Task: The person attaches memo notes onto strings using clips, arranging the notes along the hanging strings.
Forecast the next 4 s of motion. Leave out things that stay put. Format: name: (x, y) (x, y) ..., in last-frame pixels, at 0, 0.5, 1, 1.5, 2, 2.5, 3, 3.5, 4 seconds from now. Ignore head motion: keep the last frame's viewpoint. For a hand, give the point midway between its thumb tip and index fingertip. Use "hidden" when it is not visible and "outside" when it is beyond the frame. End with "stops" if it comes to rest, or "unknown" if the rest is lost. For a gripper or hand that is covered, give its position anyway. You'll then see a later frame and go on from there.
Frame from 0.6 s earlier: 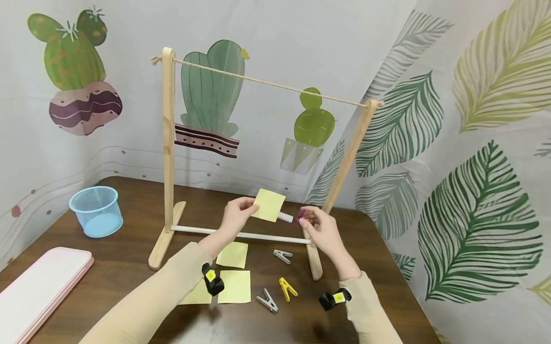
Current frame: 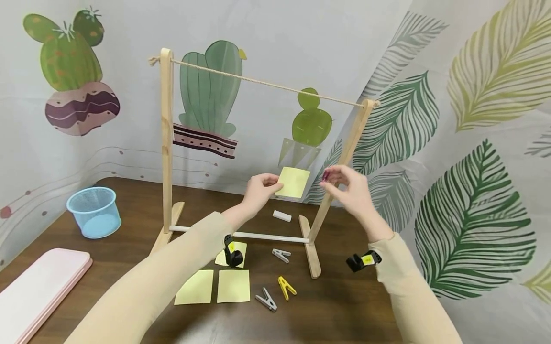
yellow memo note: (293, 183) (308, 153) (327, 133) (333, 131) (333, 129) (335, 127) (337, 125) stops
purple clothespin: (325, 176) (352, 128) (366, 86) (357, 92) (354, 97) (350, 99) stops
left hand: (284, 182) (298, 154) (315, 132) (321, 129) (322, 128) (323, 125) (325, 123) (324, 124) (317, 129)
right hand: (324, 178) (359, 122) (374, 76) (366, 79) (361, 84) (356, 88) (353, 90) (351, 89) (355, 85)

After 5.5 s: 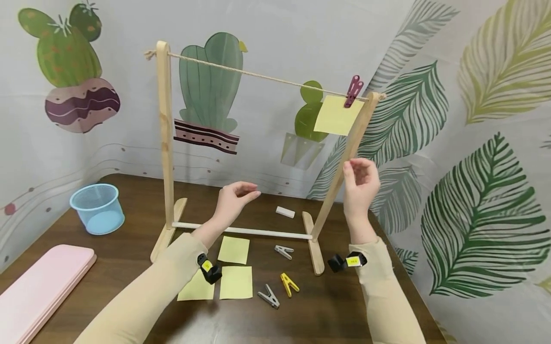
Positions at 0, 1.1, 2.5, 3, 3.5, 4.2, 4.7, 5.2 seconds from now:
left hand: (260, 191) (240, 228) (235, 248) (235, 248) (236, 247) (236, 247) (236, 241) (236, 236)
right hand: (350, 162) (297, 227) (286, 255) (288, 255) (289, 256) (288, 249) (287, 246) (287, 243)

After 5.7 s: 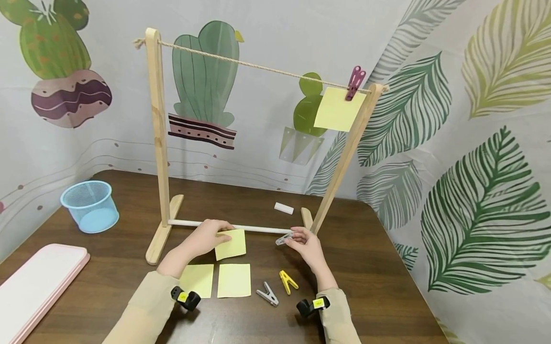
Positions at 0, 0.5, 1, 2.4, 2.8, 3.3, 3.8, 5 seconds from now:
yellow memo note: (230, 244) (230, 242) (234, 239) (248, 225) (249, 216) (259, 189) (272, 147) (287, 104)
gray clothespin: (285, 238) (284, 239) (285, 238) (294, 215) (300, 203) (306, 163) (305, 122) (311, 62)
left hand: (234, 234) (232, 233) (235, 232) (244, 221) (243, 213) (252, 186) (263, 143) (277, 99)
right hand: (289, 236) (288, 236) (287, 236) (297, 213) (302, 200) (306, 163) (306, 117) (315, 48)

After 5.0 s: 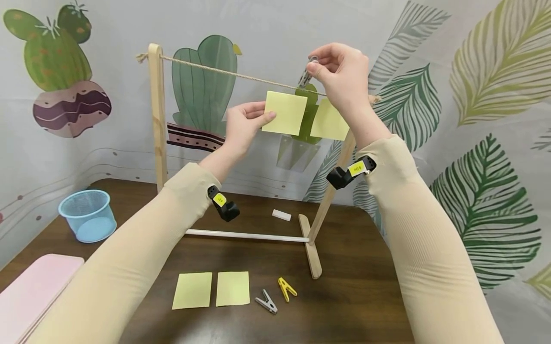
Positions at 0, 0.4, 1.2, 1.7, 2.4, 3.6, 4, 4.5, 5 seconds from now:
gray clothespin: (307, 74) (303, 82) stops
left hand: (274, 108) (277, 108) (282, 108) (282, 108) (274, 114) (234, 158) (223, 181) (211, 209) (212, 229)
right hand: (310, 61) (305, 66) (303, 75) (303, 71) (304, 64) (309, 129) (295, 177) (286, 216) (269, 242)

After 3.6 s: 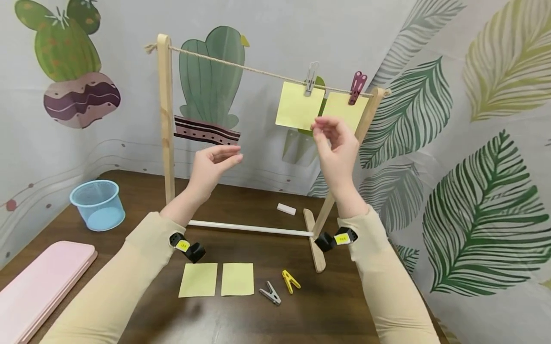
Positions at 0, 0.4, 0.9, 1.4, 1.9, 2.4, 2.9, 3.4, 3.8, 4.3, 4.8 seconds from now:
yellow memo note: (198, 280) (198, 280) (198, 280) (198, 280) (198, 280) (198, 280) (198, 279) (198, 276) (197, 269) stops
gray clothespin: (270, 293) (270, 293) (270, 293) (270, 293) (270, 293) (270, 293) (270, 293) (271, 293) (269, 286) (268, 280) (268, 279)
left hand: (242, 152) (230, 175) (218, 202) (219, 221) (219, 231) (217, 255) (213, 269) (209, 270) (209, 262) (207, 265) (206, 266)
right hand: (317, 124) (302, 171) (293, 210) (275, 235) (269, 247) (264, 271) (266, 283) (265, 283) (265, 275) (265, 268) (266, 268)

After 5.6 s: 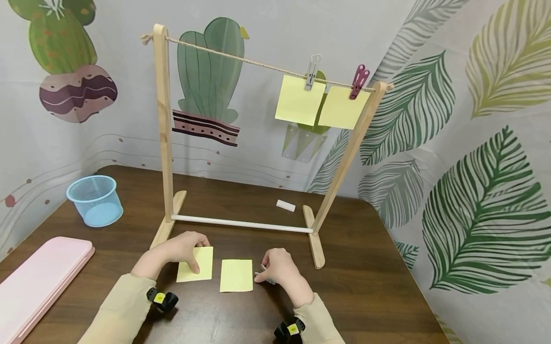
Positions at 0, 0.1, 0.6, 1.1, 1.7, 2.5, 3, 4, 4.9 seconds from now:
yellow memo note: (195, 264) (194, 263) (193, 262) (193, 262) (195, 261) (210, 231) (217, 206) (237, 150) (252, 100)
gray clothespin: (265, 275) (265, 275) (266, 270) (259, 254) (257, 249) (258, 231) (261, 203) (265, 127) (272, 51)
left hand: (203, 264) (203, 264) (203, 254) (203, 254) (206, 253) (213, 223) (218, 198) (235, 139) (248, 88)
right hand: (261, 276) (261, 276) (261, 271) (256, 260) (253, 253) (255, 233) (258, 205) (263, 122) (273, 37)

